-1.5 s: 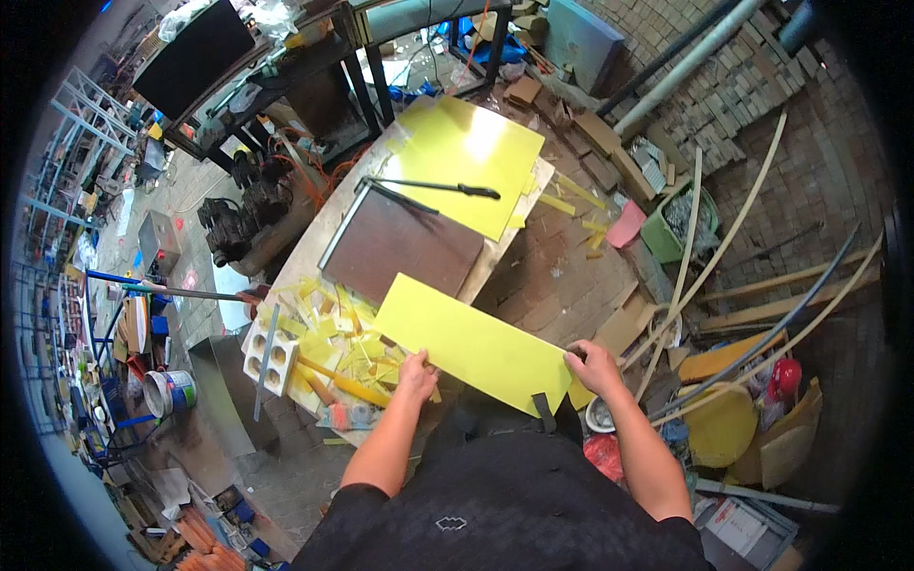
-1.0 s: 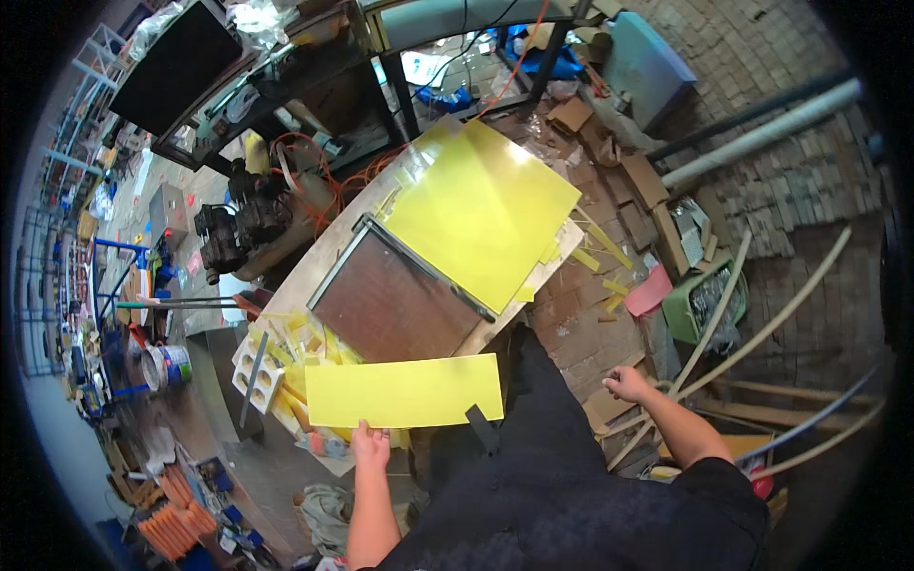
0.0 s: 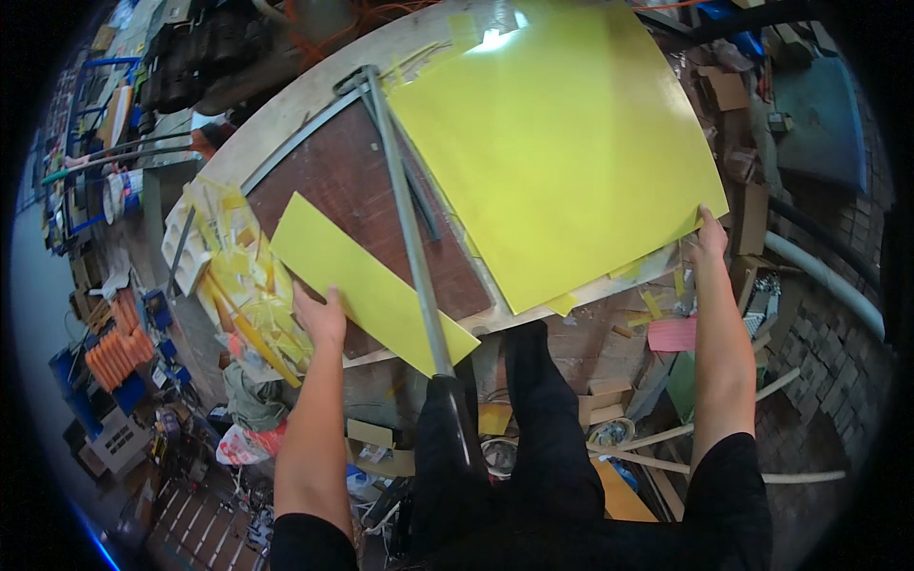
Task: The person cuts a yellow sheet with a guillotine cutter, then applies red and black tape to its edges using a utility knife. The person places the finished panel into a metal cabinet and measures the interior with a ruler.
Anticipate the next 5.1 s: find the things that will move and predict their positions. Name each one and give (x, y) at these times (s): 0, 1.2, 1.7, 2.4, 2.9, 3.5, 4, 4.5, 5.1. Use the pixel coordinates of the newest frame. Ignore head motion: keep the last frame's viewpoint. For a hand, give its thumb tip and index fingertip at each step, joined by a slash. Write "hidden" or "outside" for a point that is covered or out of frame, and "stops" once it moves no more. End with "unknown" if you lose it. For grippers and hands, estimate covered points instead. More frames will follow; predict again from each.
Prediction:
large yellow sheet: (560, 160) (666, 311) (634, 241) (622, 196) (616, 192) (749, 233) (652, 119) (592, 112) (564, 108)
left hand: (332, 287)/(298, 283) (413, 284)/(357, 245) (416, 286)/(358, 249) (418, 286)/(359, 251) (421, 286)/(362, 250) (420, 286)/(361, 249) (422, 286)/(364, 248) (430, 279)/(370, 244) (404, 279)/(368, 251)
right hand: (702, 204)/(701, 208) (719, 420)/(712, 411) (712, 354)/(704, 345) (683, 304)/(671, 305) (647, 300)/(632, 301) (838, 343)/(823, 321) (771, 204)/(753, 194) (667, 226)/(663, 229) (480, 341)/(482, 342)

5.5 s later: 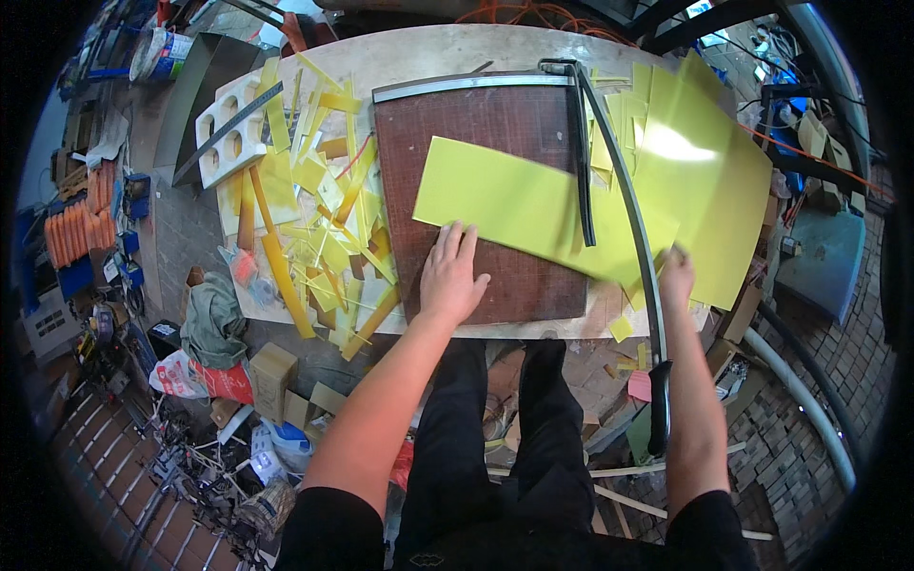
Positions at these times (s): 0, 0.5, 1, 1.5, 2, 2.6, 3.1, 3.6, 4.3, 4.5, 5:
small yellow panel: (521, 204) (525, 179) (520, 142) (515, 131) stops
left hand: (483, 276)/(470, 227) (489, 272)/(477, 215) (503, 234)/(489, 173) (516, 224)/(500, 159) unknown
right hand: (664, 251)/(672, 245) (600, 240)/(593, 245) (603, 183)/(604, 188) (605, 170)/(606, 177) stops

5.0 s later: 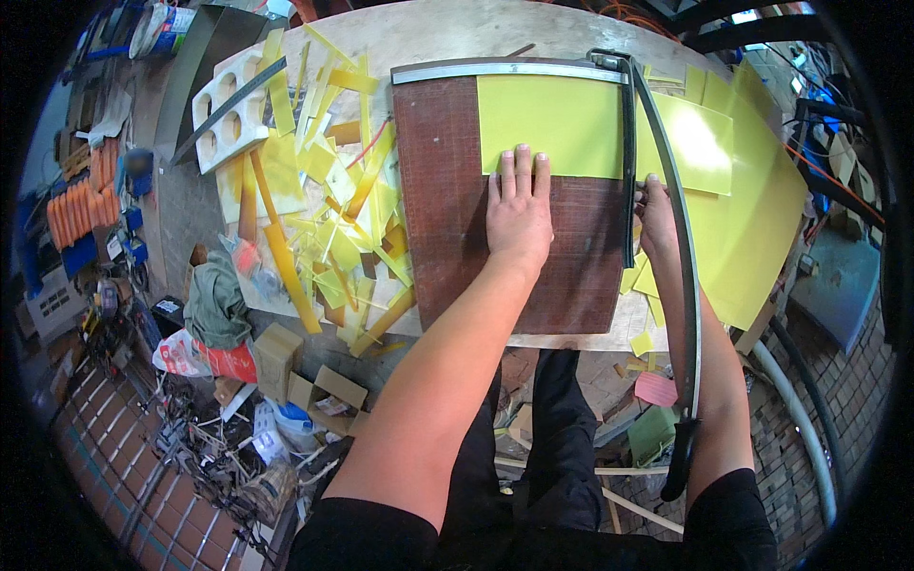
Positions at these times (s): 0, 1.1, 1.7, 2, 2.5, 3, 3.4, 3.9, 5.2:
small yellow panel: (553, 126) (551, 127) (550, 127) (552, 127) (542, 195) (551, 320) (504, 422) (220, 438) (112, 310)
guillotine cutter blade arm: (687, 267) (687, 254) (616, 224) (612, 219) (682, 273) (688, 248) stops
left hand: (547, 224)/(539, 155) (568, 170)/(535, 87) (571, 172)/(536, 90) (568, 172)/(539, 88) (555, 239)/(528, 162) (546, 361)/(530, 324) (466, 435)/(464, 426) (231, 453)/(238, 450) (116, 334)/(119, 328)
right hand: (648, 177)/(646, 184) (666, 448)/(674, 406) (595, 372)/(597, 364) (590, 360)/(590, 356) (703, 427)/(654, 420) (557, 341)/(553, 337) (526, 436)/(525, 418) (223, 448)/(237, 440) (95, 308)/(107, 283)

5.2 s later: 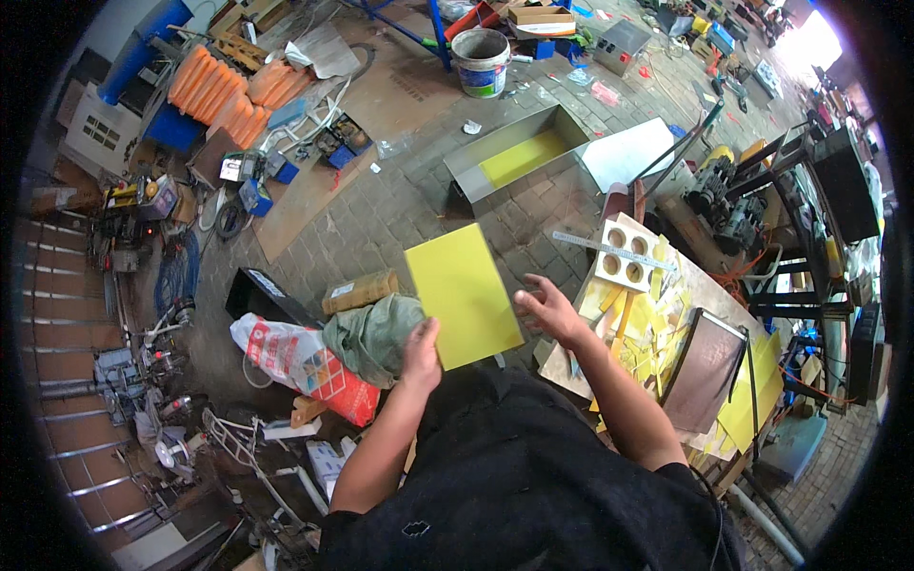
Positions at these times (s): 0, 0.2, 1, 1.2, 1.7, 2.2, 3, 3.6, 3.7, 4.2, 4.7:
small yellow panel: (463, 295) (493, 250) (497, 180) (490, 190) (476, 204) (476, 196) (476, 199) (476, 200) (481, 200) (505, 148) (568, 105)
left hand: (433, 319)/(442, 316) (466, 272)/(472, 276) (454, 190)/(439, 191) (456, 184)/(439, 184) (455, 182)/(446, 181) (453, 182)/(446, 181) (450, 181)/(444, 181) (450, 182)/(443, 184) (451, 183)/(443, 184) (452, 194)/(449, 202) (397, 180)/(390, 189)
right hand: (522, 294)/(525, 282) (529, 262)/(529, 258) (515, 183)/(515, 183) (505, 193)/(505, 192) (494, 207)/(500, 201) (477, 212)/(470, 205) (487, 199)/(493, 195) (488, 198)/(494, 197) (491, 195)/(495, 196) (517, 147)/(521, 149) (583, 109)/(585, 112)

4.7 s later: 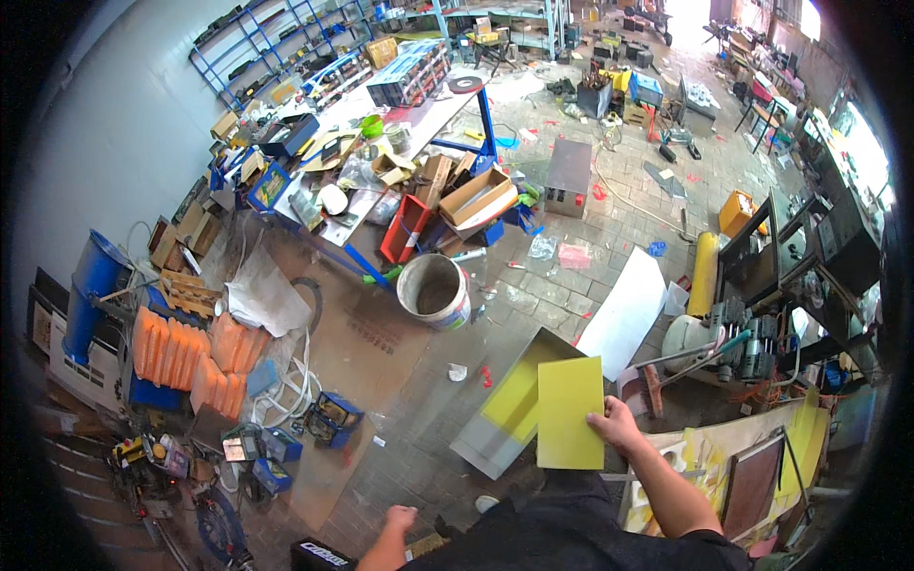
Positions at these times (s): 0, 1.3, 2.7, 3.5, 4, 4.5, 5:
small yellow panel: (570, 413) (639, 135) (577, 30) (466, 43) (422, 62) stops
red and black tape roll: (466, 84) (466, 84) (466, 84) (466, 84) (466, 84) (465, 94) (469, 48)
open cardboard box with orange side: (477, 200) (486, 195) (483, 176) stops
left hand: (419, 506)/(417, 513) (496, 180)/(495, 184) (564, 41)/(578, 48) (484, 47)/(479, 50) (437, 62)/(437, 68) (480, 95)/(469, 98) (472, 48)/(470, 56)
right hand: (589, 418)/(590, 409) (656, 151)/(659, 154) (595, 39)/(591, 35) (531, 39)/(531, 39) (491, 39)/(493, 42) (470, 45)/(470, 47) (466, 26)/(458, 33)

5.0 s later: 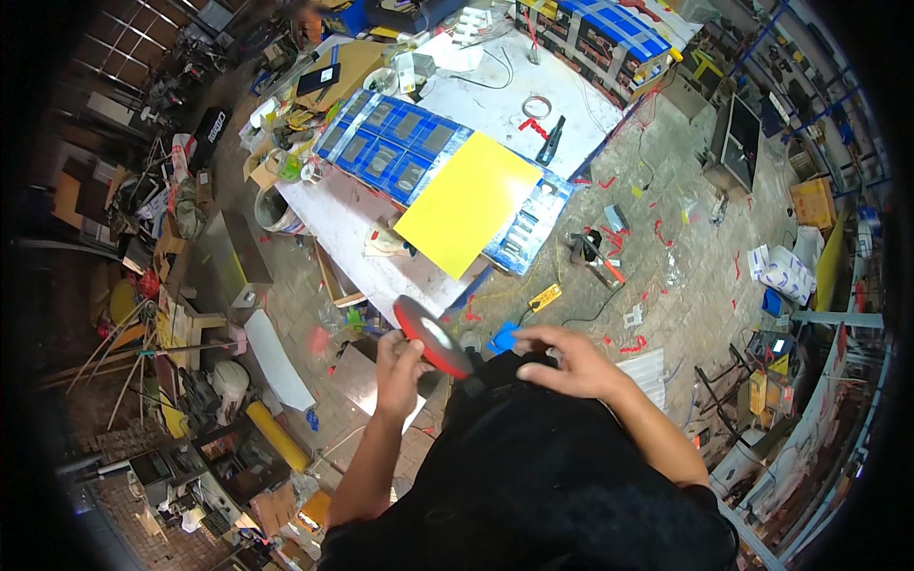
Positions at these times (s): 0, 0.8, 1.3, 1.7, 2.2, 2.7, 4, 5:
small yellow panel: (468, 203) (473, 197) (493, 188) stops
red and black tape roll: (433, 337) (617, 317) (578, 292) (573, 296) (538, 313) (549, 318) (524, 331) (525, 341)
left hand: (418, 342)/(412, 328) (453, 266)/(464, 238) (539, 267)/(550, 250) (532, 275)/(549, 256) (506, 284)/(505, 283) (519, 265)/(521, 258) (528, 139)/(526, 139) (524, 137)/(521, 137)
right hand: (524, 375)/(519, 336) (610, 347)/(618, 308) (538, 347)/(585, 293) (526, 349)/(573, 297) (505, 369)/(544, 314) (507, 363)/(558, 317) (506, 320)/(519, 332) (510, 317)/(520, 333)

